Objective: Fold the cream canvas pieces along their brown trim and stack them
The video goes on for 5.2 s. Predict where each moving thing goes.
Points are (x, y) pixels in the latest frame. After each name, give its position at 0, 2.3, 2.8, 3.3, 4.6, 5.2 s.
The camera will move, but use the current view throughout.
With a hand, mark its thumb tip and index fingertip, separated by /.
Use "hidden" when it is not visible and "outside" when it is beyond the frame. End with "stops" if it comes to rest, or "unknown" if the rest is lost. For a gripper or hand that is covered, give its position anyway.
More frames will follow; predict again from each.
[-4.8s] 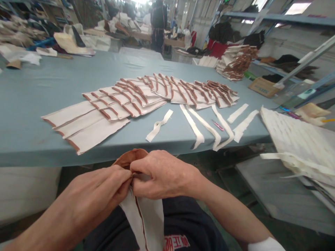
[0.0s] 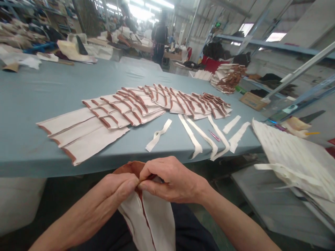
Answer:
cream canvas pouch with brown lining: (147, 213) (142, 199) (143, 190) (143, 183) (154, 166) (158, 167)
right hand: (137, 186)/(143, 188) (159, 142)/(152, 158) (152, 159)/(155, 155) (156, 145)/(150, 133) (161, 146)/(158, 146) (165, 140)/(163, 142)

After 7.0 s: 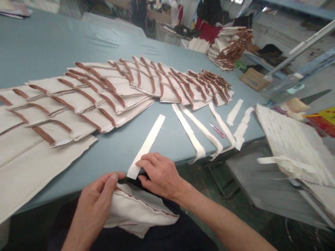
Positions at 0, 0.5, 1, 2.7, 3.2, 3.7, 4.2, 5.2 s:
cream canvas pouch with brown lining: (135, 211) (136, 221) (141, 220) (147, 193) (147, 198) (147, 204) outside outside
bundle of white fabric strips: (147, 146) (142, 152) (147, 152) (155, 143) stops
white fabric strip: hidden hidden (137, 162) (163, 111) (175, 100) (177, 104) hidden outside
left hand: (120, 175)/(121, 180) (122, 185)/(124, 186) (132, 180)/(135, 168) (129, 175)/(132, 159) unknown
right hand: (140, 172)/(136, 165) (134, 170)/(137, 173) (141, 161)/(141, 164) (172, 87)/(175, 89) (190, 65)/(193, 68) (166, 40)/(176, 66) unknown

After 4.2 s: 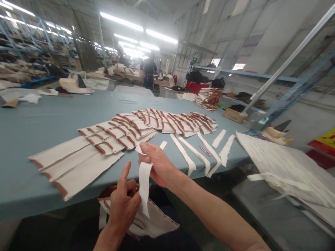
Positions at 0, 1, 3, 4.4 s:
cream canvas pouch with brown lining: (140, 218) outside outside (123, 240)
white fabric strip: (144, 178) (131, 228) (146, 204) (129, 220)
left hand: (138, 183)/(128, 164) (139, 214)/(141, 215) (117, 235)/(120, 248) (120, 218)/(127, 217)
right hand: (134, 143)/(147, 153) (149, 209)/(147, 198) (148, 194)/(150, 205) (126, 208)/(131, 219)

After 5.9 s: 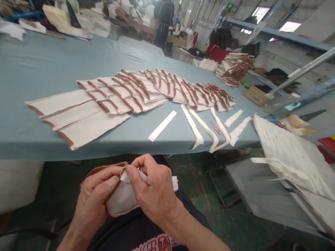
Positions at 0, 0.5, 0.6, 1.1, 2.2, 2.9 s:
cream canvas pouch with brown lining: (124, 195) (123, 197) (124, 197) (124, 197) (96, 188) (144, 213)
white fabric strip: (131, 176) (130, 177) (130, 177) (132, 179) (138, 175) (138, 213)
right hand: (126, 165)/(129, 171) (126, 167)/(130, 176) (125, 167)/(129, 176) (127, 168)/(131, 178) (131, 172)/(127, 171) (130, 188)/(139, 181)

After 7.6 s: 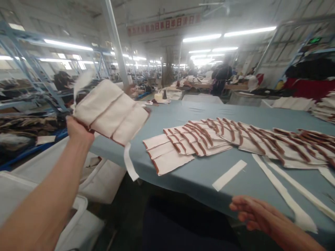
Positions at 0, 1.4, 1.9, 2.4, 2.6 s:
cream canvas piece with brown trim: (165, 153) (217, 227) (221, 216) (219, 226) (230, 240)
left hand: (93, 103)/(95, 105) (193, 202)/(187, 187) (215, 212)/(212, 211) (225, 232)/(223, 249) (218, 232)/(217, 247)
right hand: (240, 199)/(231, 203) (235, 220)/(227, 222) (227, 219)/(227, 224) (222, 248)/(229, 241) (227, 234)/(231, 240)

